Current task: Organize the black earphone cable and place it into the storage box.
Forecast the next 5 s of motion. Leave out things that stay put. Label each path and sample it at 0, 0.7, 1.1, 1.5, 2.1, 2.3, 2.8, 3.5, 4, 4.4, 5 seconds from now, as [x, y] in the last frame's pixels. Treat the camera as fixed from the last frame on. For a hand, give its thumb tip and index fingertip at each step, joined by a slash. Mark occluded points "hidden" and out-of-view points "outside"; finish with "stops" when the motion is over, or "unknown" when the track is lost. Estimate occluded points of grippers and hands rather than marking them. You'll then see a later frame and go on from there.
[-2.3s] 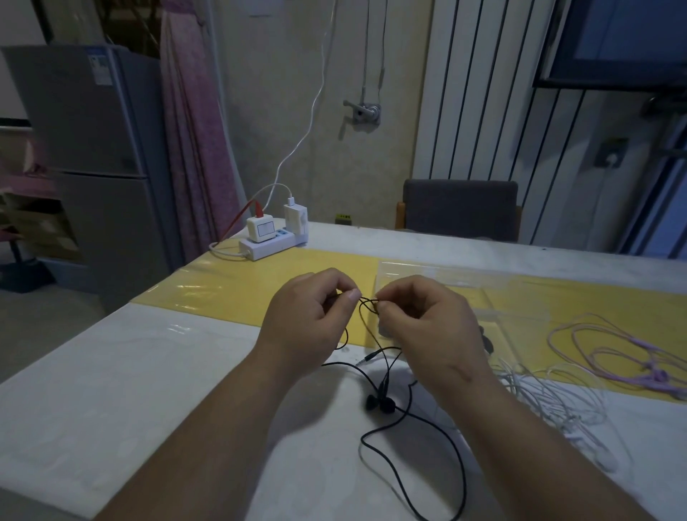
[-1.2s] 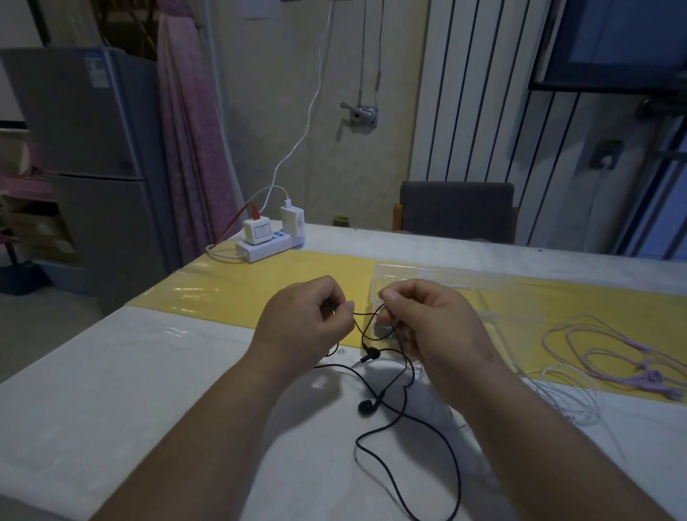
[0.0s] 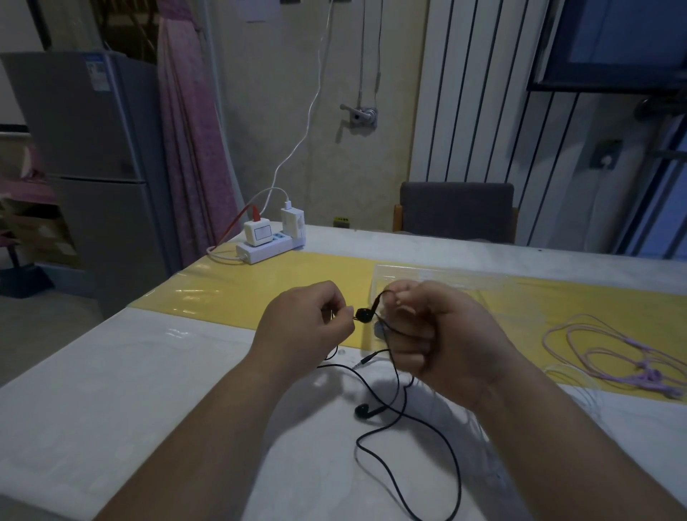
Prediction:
black earphone cable: [391, 392] [384, 387] [379, 396] [389, 390] [383, 367] [379, 368] [371, 332] [378, 373] [381, 351] [381, 349] [348, 341]
left hand: [347, 307]/[340, 320] [329, 277]/[333, 287] [343, 285]/[345, 293] [320, 280]/[316, 297] [304, 267]/[305, 285] [296, 256]/[300, 276] [262, 259]/[266, 261] [354, 297]/[359, 309] [316, 274]/[328, 256] [350, 286]/[349, 286] [282, 276]/[290, 250]
right hand: [390, 306]/[387, 306] [392, 315]/[402, 345] [348, 321]/[356, 299] [404, 268]/[391, 284] [401, 273]/[402, 315] [379, 287]/[373, 320] [357, 333]/[356, 360] [371, 299]/[361, 321] [369, 303]/[362, 318] [369, 300]/[364, 320] [378, 305]/[370, 320]

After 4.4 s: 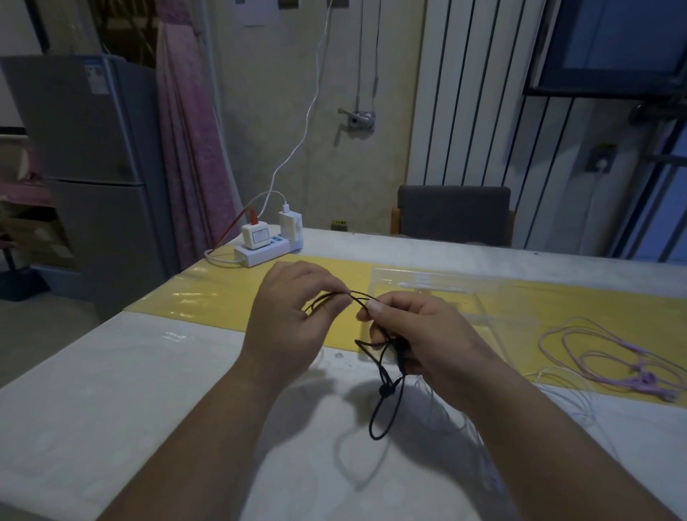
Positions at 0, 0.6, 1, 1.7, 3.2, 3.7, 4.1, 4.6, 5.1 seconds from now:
black earphone cable: [378, 352] [345, 344] [347, 348] [378, 334] [344, 277] [333, 309] [350, 320] [354, 305] [353, 303]
left hand: [347, 290]/[346, 289] [279, 280]/[288, 254] [324, 273]/[331, 286] [330, 269]/[346, 255] [306, 262]/[309, 278] [296, 256]/[306, 270] [297, 260]/[305, 274] [293, 264]/[308, 286] [284, 262]/[296, 289]
right hand: [366, 303]/[360, 323] [375, 309]/[367, 324] [373, 303]/[365, 320] [393, 277]/[386, 302] [381, 288]/[370, 303] [357, 326]/[356, 310] [363, 329]/[362, 347] [379, 305]/[376, 320] [396, 312]/[395, 321]

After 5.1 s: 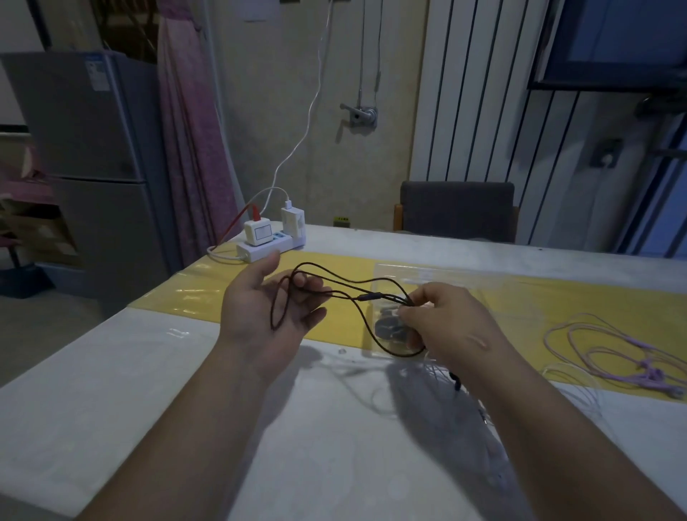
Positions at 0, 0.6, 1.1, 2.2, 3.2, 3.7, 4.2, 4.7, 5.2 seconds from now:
black earphone cable: [356, 299] [348, 307] [353, 296] [347, 304] [349, 306] [358, 291] [346, 287] [343, 291] [339, 286]
left hand: [287, 257]/[300, 285] [257, 238]/[317, 256] [304, 261]/[293, 278] [276, 264]/[275, 264] [278, 250]/[280, 254] [295, 287]/[305, 279] [282, 267]/[280, 269] [255, 271]/[248, 282] [242, 230]/[278, 225]
right hand: [400, 308]/[399, 317] [382, 306]/[391, 322] [393, 289]/[397, 303] [384, 311]/[416, 335] [401, 279]/[410, 327] [430, 262]/[423, 269] [412, 272]/[418, 301] [404, 278]/[415, 303] [383, 294]/[398, 326]

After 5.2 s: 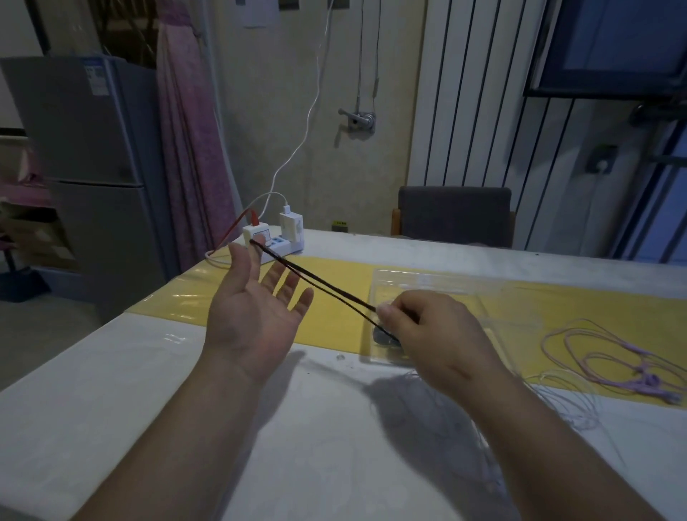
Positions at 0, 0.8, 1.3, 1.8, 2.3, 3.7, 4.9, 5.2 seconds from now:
black earphone cable: [338, 292] [363, 345] [383, 313] [369, 330] [355, 357] [394, 388] [370, 409] [374, 410]
left hand: [241, 237]/[277, 231] [349, 289]/[345, 322] [348, 297]/[347, 283] [335, 312]/[345, 306] [332, 335]/[336, 332] [374, 356]/[396, 343] [391, 356]/[371, 367] [386, 370]/[390, 366]
right hand: [381, 301]/[396, 332] [373, 299]/[370, 290] [402, 280]/[398, 287] [376, 309]/[387, 323] [371, 354]/[362, 357] [419, 398]/[406, 392] [409, 426]/[389, 423] [397, 417]/[382, 411]

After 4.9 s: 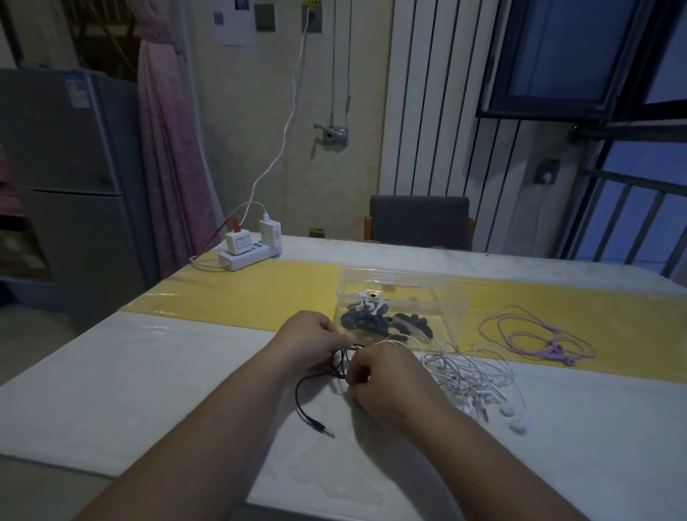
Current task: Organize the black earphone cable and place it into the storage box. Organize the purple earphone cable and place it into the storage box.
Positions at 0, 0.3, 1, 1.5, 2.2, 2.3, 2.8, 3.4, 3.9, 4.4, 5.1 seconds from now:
black earphone cable: [335, 373] [338, 374] [352, 369] stops
purple earphone cable: [537, 337] [537, 337] [537, 337] [537, 337] [547, 332] [548, 332] [561, 321] [565, 300] [556, 216] [443, 148] [307, 262]
left hand: [354, 336]/[338, 346] [350, 348]/[352, 343] [384, 305]/[393, 305] [494, 323]/[504, 313] [513, 342]/[510, 340] [516, 339]/[511, 334] [530, 337]/[539, 320] [538, 272]/[540, 280] [528, 198]/[536, 203] [413, 152]/[413, 150] [296, 241]/[296, 247]
right hand: [365, 385]/[350, 384] [356, 380]/[345, 377] [414, 318]/[419, 328] [524, 329]/[526, 333] [545, 354]/[542, 352] [546, 355]/[544, 355] [580, 304]/[573, 311] [571, 298]/[575, 310] [555, 222]/[549, 243] [450, 137]/[439, 164] [302, 273]/[307, 290]

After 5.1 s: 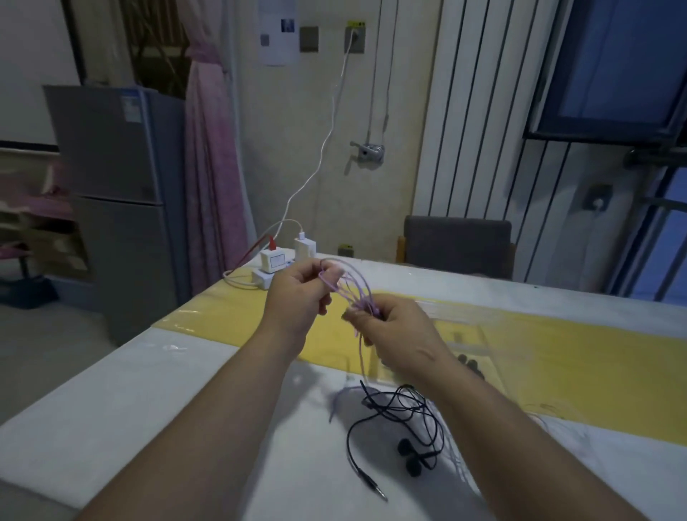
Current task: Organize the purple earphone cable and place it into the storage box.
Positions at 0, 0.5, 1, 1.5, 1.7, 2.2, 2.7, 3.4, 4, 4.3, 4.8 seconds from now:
purple earphone cable: [354, 295] [390, 303] [405, 307] [358, 334] [359, 336] [361, 337] [377, 325] [364, 340] [371, 337] [388, 320] [349, 328]
left hand: [340, 270]/[341, 276] [330, 353]/[353, 347] [378, 357]/[382, 367] [306, 322]/[308, 327] [304, 331]/[295, 305] [301, 294]/[299, 309] [361, 342]/[353, 349] [294, 292]/[301, 302] [361, 323]/[354, 333] [400, 349]/[369, 342] [325, 302]/[330, 314]
right hand: [347, 306]/[351, 325] [370, 305]/[360, 318] [384, 302]/[373, 310] [391, 304]/[381, 303] [401, 300]/[386, 308] [414, 297]/[397, 308] [421, 295]/[405, 306] [455, 292]/[438, 296] [464, 286]/[443, 294] [462, 285]/[441, 296] [476, 283]/[452, 286]

